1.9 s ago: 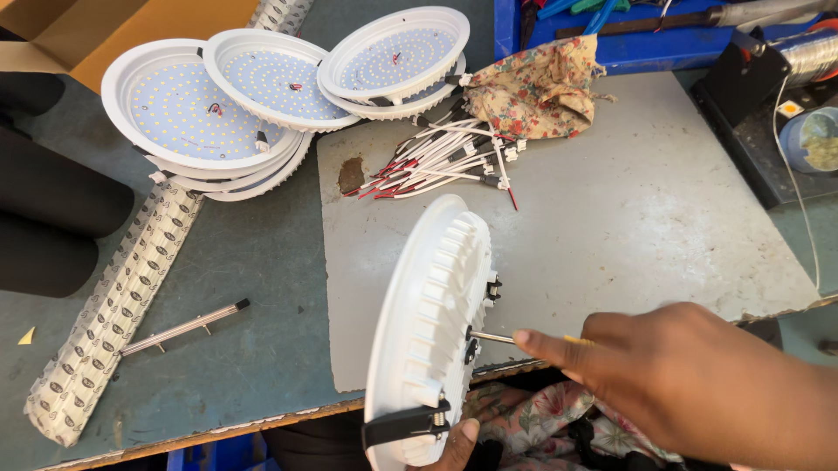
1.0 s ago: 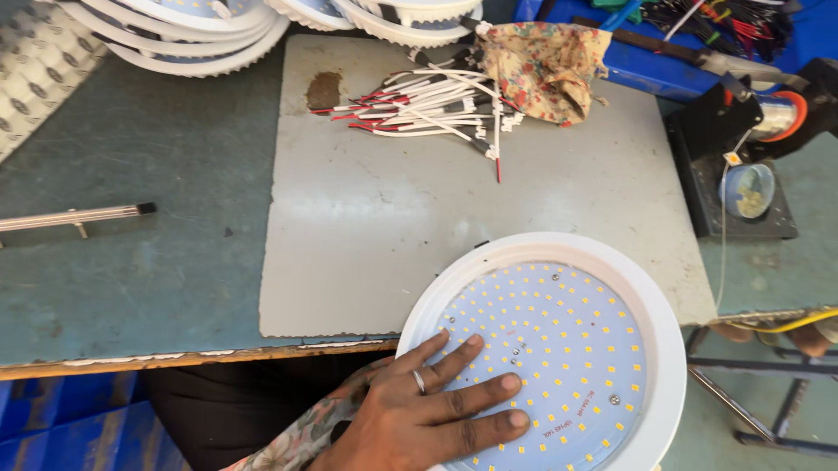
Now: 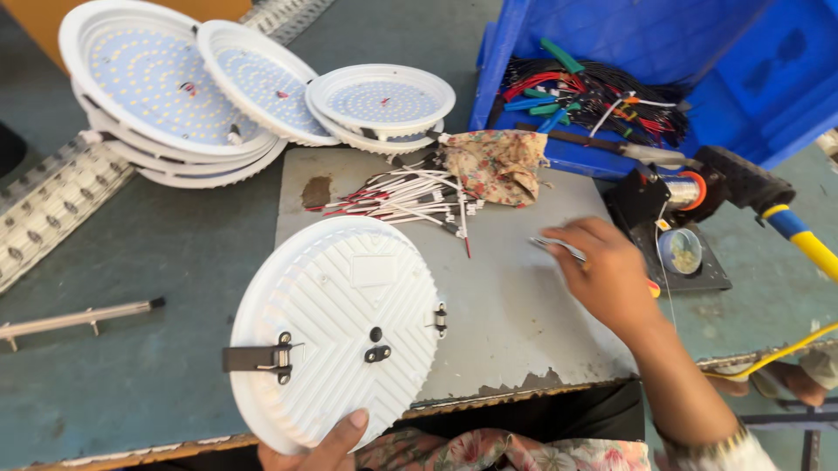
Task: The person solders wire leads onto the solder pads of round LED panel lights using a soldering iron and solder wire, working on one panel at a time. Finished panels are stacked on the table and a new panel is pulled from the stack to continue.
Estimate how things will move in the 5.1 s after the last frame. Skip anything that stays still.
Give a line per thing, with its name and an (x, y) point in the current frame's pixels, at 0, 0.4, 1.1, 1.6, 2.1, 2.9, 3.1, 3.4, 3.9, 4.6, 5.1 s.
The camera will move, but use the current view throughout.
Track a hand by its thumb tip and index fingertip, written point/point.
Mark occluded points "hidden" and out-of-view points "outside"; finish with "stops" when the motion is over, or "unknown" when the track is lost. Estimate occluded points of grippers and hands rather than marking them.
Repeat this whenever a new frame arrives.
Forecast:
round white LED panel light: (337, 336) (300, 340) (413, 330) (435, 342) (436, 349) (431, 359) (465, 363) (546, 404) (543, 413) (521, 403) (468, 329)
white wire lead with red and black tips: (463, 222) (464, 224) (503, 342) (513, 357) (525, 370) (536, 375) (530, 380) (520, 398) (523, 402) (509, 384) (469, 311)
left hand: (355, 413)/(297, 355) (363, 404)/(304, 353) (435, 414)/(392, 353) (461, 425)/(437, 387) (465, 437)/(435, 400) (464, 445)/(405, 409) (489, 442)/(463, 402) outside/(557, 457) outside/(551, 470) (493, 456)/(519, 445) (478, 351)/(462, 315)
right hand: (553, 251)/(548, 235) (487, 244)/(466, 237) (502, 347)/(492, 332) (507, 357)/(499, 352) (530, 372)/(531, 355) (537, 374)/(545, 359) (548, 398)/(539, 370) (548, 432)/(535, 416) (541, 435)/(529, 420) (527, 432)/(514, 417) (589, 465)/outside

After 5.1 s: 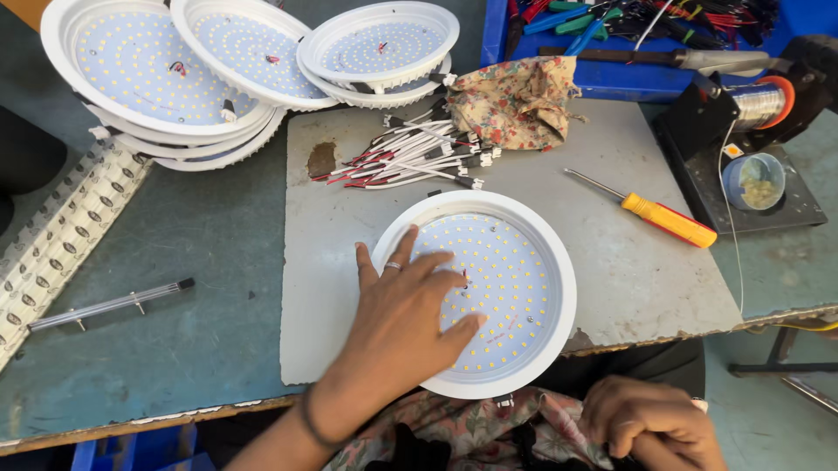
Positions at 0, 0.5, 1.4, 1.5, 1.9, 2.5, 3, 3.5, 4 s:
round white LED panel light: (474, 294) (490, 296) (488, 312) stops
white wire lead with red and black tips: (465, 279) (489, 283) (508, 306) (504, 306) (491, 299) (494, 302) (490, 297) stops
left hand: (475, 321)/(458, 283) (489, 286)/(487, 284) (505, 311)/(493, 311) (503, 308)/(486, 308) (490, 287)/(490, 292) (489, 310)/(481, 312) (485, 314)/(483, 314) (482, 311)/(478, 309) (480, 311)/(472, 310)
right hand: (614, 434)/(619, 449) (514, 402)/(522, 387) (498, 425)/(498, 413) (494, 427)/(494, 415) (492, 433)/(494, 421) (494, 432)/(498, 420) (503, 433)/(510, 419) (514, 426)/(523, 414) (714, 338)/(727, 333)

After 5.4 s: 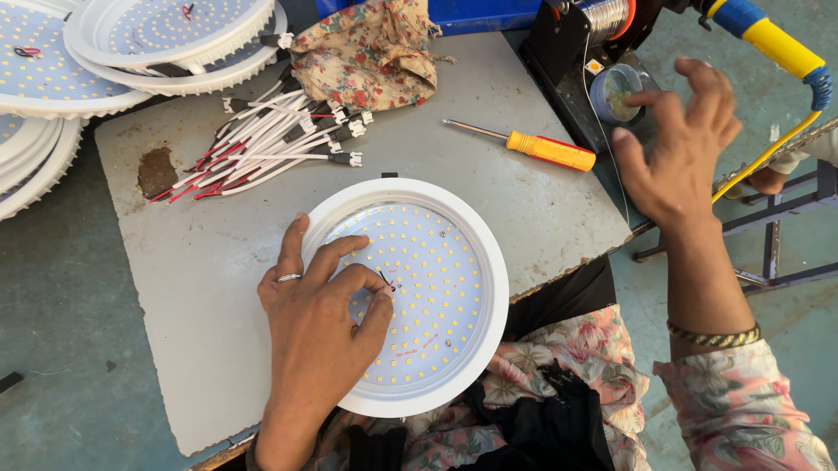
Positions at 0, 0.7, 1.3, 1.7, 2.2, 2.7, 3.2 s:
white wire lead with red and black tips: (388, 283) (364, 293) (356, 303) (358, 304) (382, 299) (395, 288) (397, 287)
left hand: (382, 300)/(379, 295) (358, 302)/(352, 298) (351, 311)/(348, 299) (352, 311)/(350, 304) (378, 313)/(374, 309) (400, 307)/(384, 307) (401, 306)/(385, 306)
right hand: (620, 140)/(636, 114) (478, 339)/(412, 296) (435, 337)/(376, 309) (432, 338)/(373, 307) (586, 251)/(574, 194) (641, 173)/(630, 123) (635, 174)/(619, 135)

